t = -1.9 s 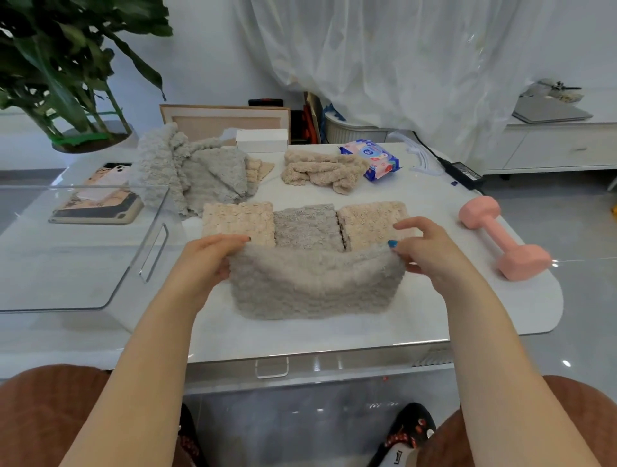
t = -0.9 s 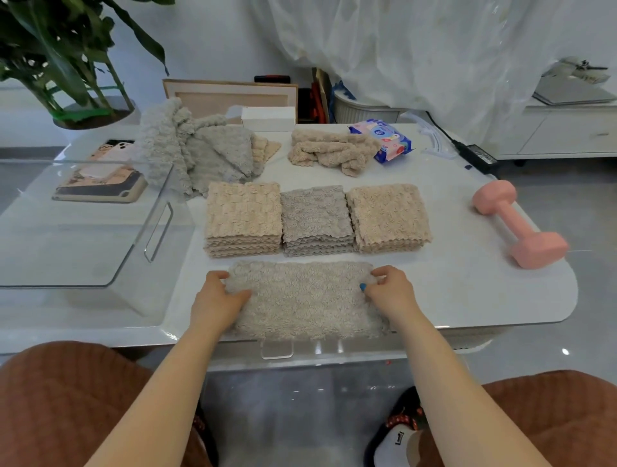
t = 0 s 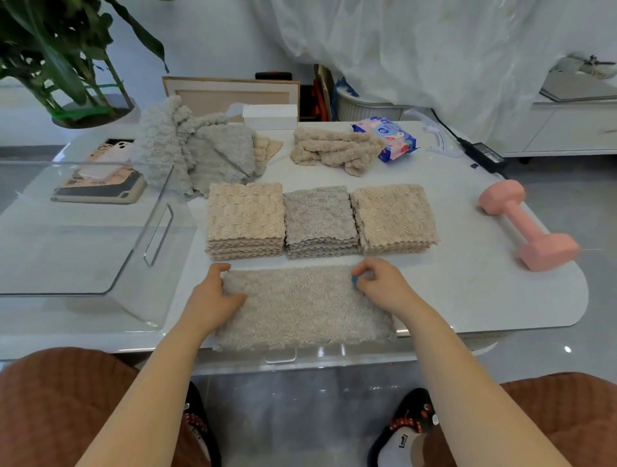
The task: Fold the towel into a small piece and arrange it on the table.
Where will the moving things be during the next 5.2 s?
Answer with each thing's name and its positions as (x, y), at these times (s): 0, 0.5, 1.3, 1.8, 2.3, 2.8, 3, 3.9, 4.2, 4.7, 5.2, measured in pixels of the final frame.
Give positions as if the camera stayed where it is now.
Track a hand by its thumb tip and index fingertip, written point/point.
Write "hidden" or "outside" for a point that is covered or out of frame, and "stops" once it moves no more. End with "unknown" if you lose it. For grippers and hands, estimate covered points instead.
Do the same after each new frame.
gray textured towel: (301, 307) (303, 308) (302, 313) (333, 266) (334, 262) (328, 314) (325, 256) (323, 307) (331, 304) (324, 302) (307, 313)
left hand: (245, 291)/(232, 264) (237, 270)/(234, 272) (244, 274)/(249, 278) (252, 241)/(259, 236) (246, 229)/(249, 234) (245, 287)/(249, 289) (234, 249)/(245, 246) (298, 320)/(290, 281) (326, 327)/(328, 308) (379, 361)/(389, 341) (333, 344)/(309, 345)
right hand: (360, 279)/(353, 274) (372, 268)/(365, 267) (366, 278)/(366, 282) (418, 253)/(405, 252) (437, 247)/(423, 246) (394, 273)/(404, 292) (421, 234)/(413, 247) (376, 294)/(369, 280) (384, 267)/(383, 265) (403, 288)/(403, 283) (374, 322)/(362, 305)

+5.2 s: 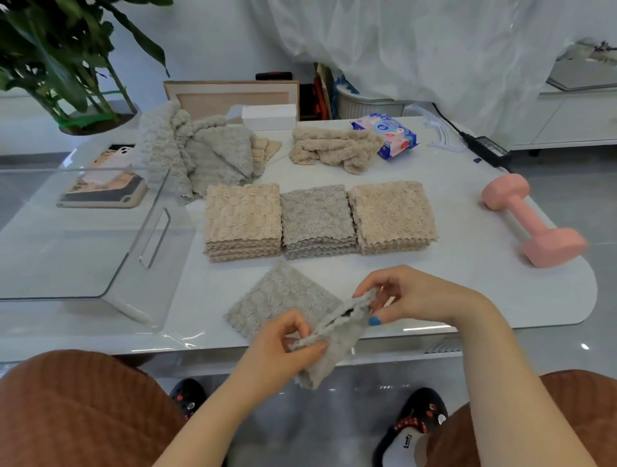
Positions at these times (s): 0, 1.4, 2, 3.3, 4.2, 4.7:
gray textured towel: (301, 313) (295, 309) (300, 302) (320, 208) stops
left hand: (327, 344)/(303, 345) (267, 287)/(267, 274) (262, 299)/(260, 301) (291, 215)/(296, 185) (263, 160)/(261, 150) (248, 193)/(230, 179)
right hand: (369, 321)/(357, 305) (331, 270)/(321, 268) (354, 284)/(340, 287) (354, 212)/(348, 189) (350, 184)/(377, 162) (346, 205)/(371, 187)

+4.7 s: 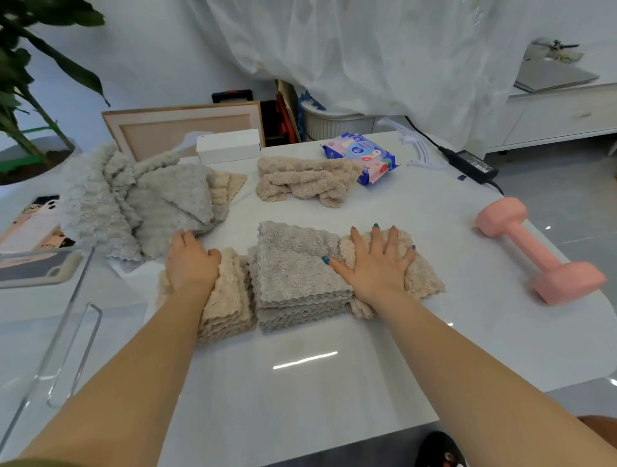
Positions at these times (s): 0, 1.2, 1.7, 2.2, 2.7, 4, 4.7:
gray textured towel: (174, 200) (220, 221) (299, 271) (321, 399) (315, 383) (316, 366) (319, 381)
left hand: (209, 248)/(186, 233) (215, 199)/(212, 157) (252, 343)/(257, 318) outside/(256, 433) (221, 385)/(205, 413) (232, 347)/(228, 355) (231, 355)/(218, 378)
right hand: (329, 256)/(354, 226) (303, 217)/(287, 191) (391, 332)/(366, 311) (426, 410)/(412, 413) (407, 366)/(401, 372) (392, 324)/(393, 325) (422, 347)/(409, 342)

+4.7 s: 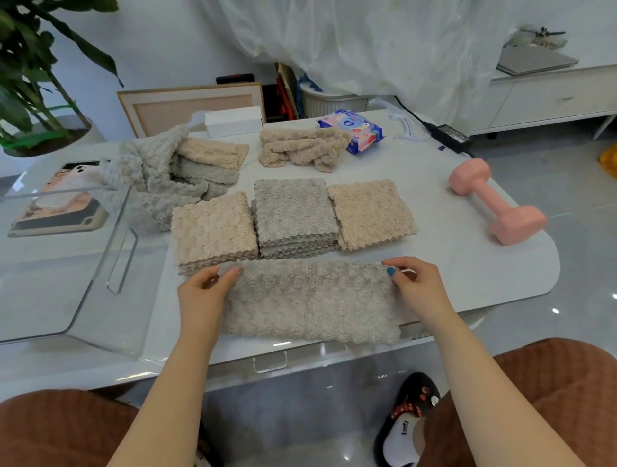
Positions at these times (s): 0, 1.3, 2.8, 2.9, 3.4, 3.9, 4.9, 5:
gray textured towel: (310, 299) (300, 305) (294, 311) (296, 310) (293, 309) (283, 320) (262, 317) (264, 320)
left hand: (241, 267)/(230, 285) (241, 362)/(235, 344) (366, 345)/(362, 329) (365, 345)/(361, 330) (358, 330)/(335, 329) (282, 321)/(277, 307) (231, 313)/(222, 304) (235, 315)/(225, 300)
right hand: (393, 271)/(382, 265) (406, 305)/(383, 315) (371, 288)/(362, 277) (377, 287)/(369, 280) (370, 292)/(363, 288) (307, 292)/(306, 278) (274, 282)/(267, 264) (276, 285)/(267, 269)

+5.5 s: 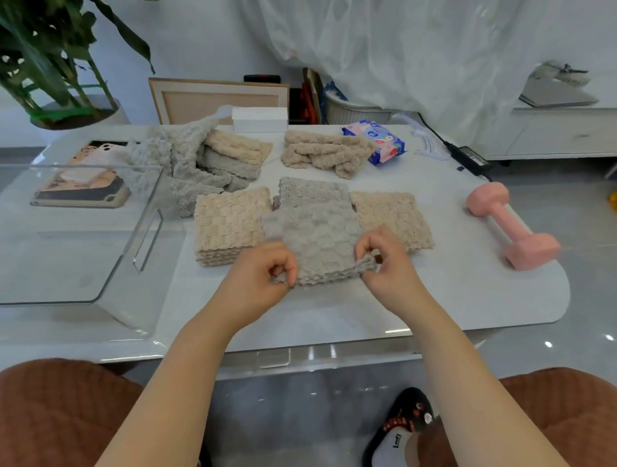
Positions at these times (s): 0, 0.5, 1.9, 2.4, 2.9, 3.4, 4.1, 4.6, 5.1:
gray textured towel: (318, 243) (323, 300) (316, 211) (312, 199) (320, 199) stops
gray textured towel: (174, 157) (174, 157) (174, 157) (174, 157) (174, 157) (229, 118) (265, 138) (305, 286) (366, 287)
crumpled gray towel: hidden hidden hidden hidden hidden (257, 130) (363, 126) (419, 283) (428, 304)
left hand: (283, 284)/(292, 285) (300, 270)/(292, 252) (294, 213)/(291, 189) (288, 198)/(271, 169) (207, 195)/(200, 178) (222, 90)/(219, 88) (201, 17)/(262, 16) (304, 236)/(318, 227) (357, 215)/(386, 217)
right hand: (358, 268)/(356, 261) (349, 271)/(338, 256) (331, 233)/(325, 211) (332, 220)/(331, 191) (326, 235)/(311, 195) (324, 225)/(313, 200) (336, 167)/(325, 167) (421, 262)/(388, 242) (398, 292)/(399, 240)

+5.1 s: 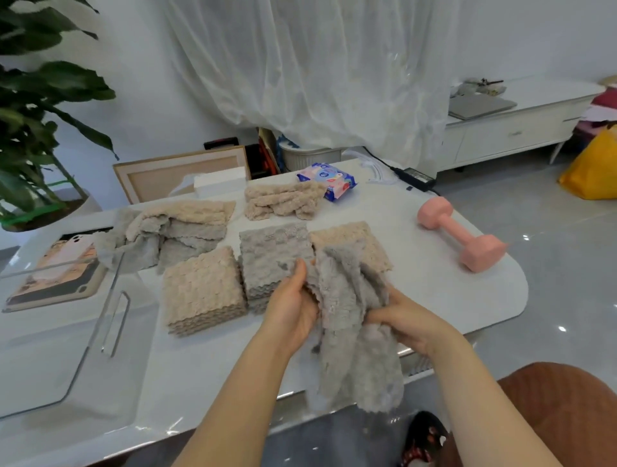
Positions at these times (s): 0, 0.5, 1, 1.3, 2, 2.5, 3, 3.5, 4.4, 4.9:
gray textured towel: (335, 323) (356, 309) (350, 323) (343, 323) (305, 314) (297, 326) (301, 338) (293, 341) (295, 354) (296, 351)
crumpled gray towel: (376, 332) (453, 246) (395, 237) stops
left hand: (303, 261)/(330, 257) (321, 246)/(340, 250) (321, 291)/(329, 287) (286, 278)/(296, 285) (197, 278)/(192, 296) (186, 296)/(181, 318) (226, 340)/(238, 346) (217, 351)/(216, 328) (239, 389)/(218, 391) (221, 345)/(212, 337)
right hand: (357, 324)/(351, 273) (438, 253)/(450, 232) (386, 326)/(373, 304) (403, 295)/(400, 294) (400, 251)/(398, 242) (401, 256)/(404, 250) (365, 307)/(367, 311) (360, 356)/(365, 336) (356, 350)/(368, 326) (370, 326)/(367, 298)

